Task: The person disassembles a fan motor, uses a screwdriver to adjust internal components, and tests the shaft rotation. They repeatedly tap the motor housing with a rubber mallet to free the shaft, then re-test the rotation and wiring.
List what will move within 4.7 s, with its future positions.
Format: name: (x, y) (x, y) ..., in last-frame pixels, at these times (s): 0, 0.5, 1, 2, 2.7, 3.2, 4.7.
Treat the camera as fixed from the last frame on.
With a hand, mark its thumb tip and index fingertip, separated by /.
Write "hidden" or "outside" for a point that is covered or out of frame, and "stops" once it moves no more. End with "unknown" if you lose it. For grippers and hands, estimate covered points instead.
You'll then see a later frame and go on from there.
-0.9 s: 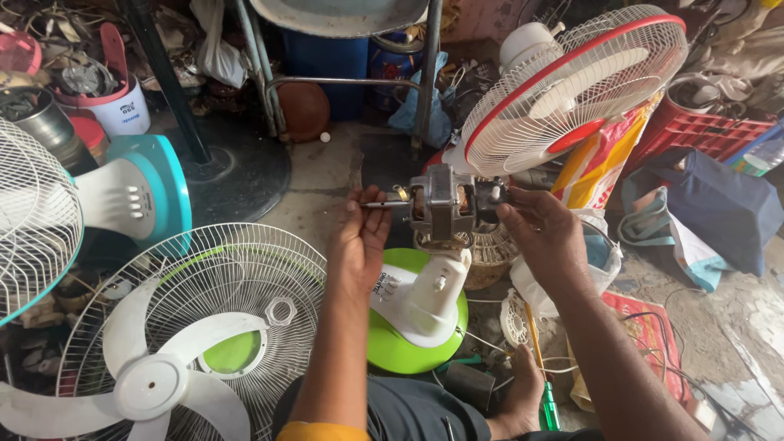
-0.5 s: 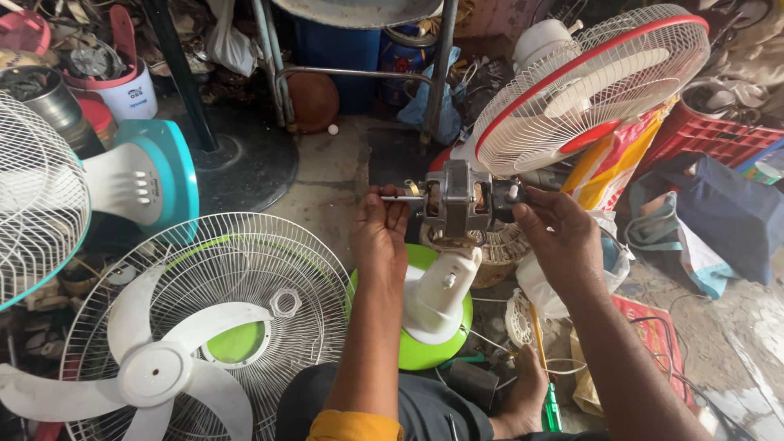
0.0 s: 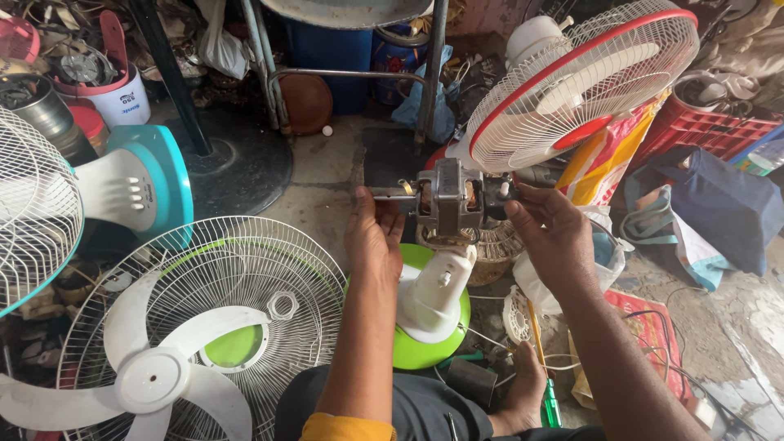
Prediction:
exposed metal fan motor with shaft: (450, 197) (446, 198) (444, 199) (443, 199) (409, 196) (407, 207) (451, 213)
left hand: (362, 192)/(372, 191) (361, 188)/(369, 181) (358, 188)/(364, 175) (361, 180)/(371, 187) (325, 183)/(342, 184) (324, 191)/(338, 188) (379, 190)/(380, 181)
right hand: (510, 208)/(519, 192) (507, 211)/(519, 195) (506, 211)/(519, 195) (505, 214)/(519, 198) (683, 321)/(696, 302) (610, 344)/(625, 339) (485, 244)/(512, 195)

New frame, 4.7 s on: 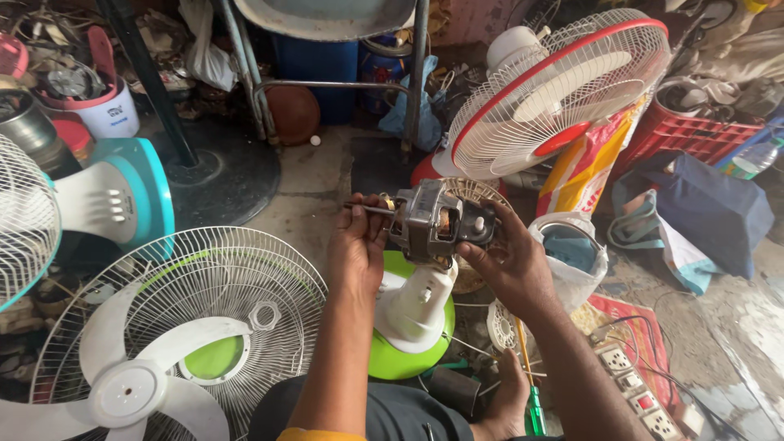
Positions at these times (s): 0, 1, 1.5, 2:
left hand: (357, 199)/(359, 190) (341, 206)/(353, 191) (348, 197)/(356, 199) (344, 192)/(353, 195)

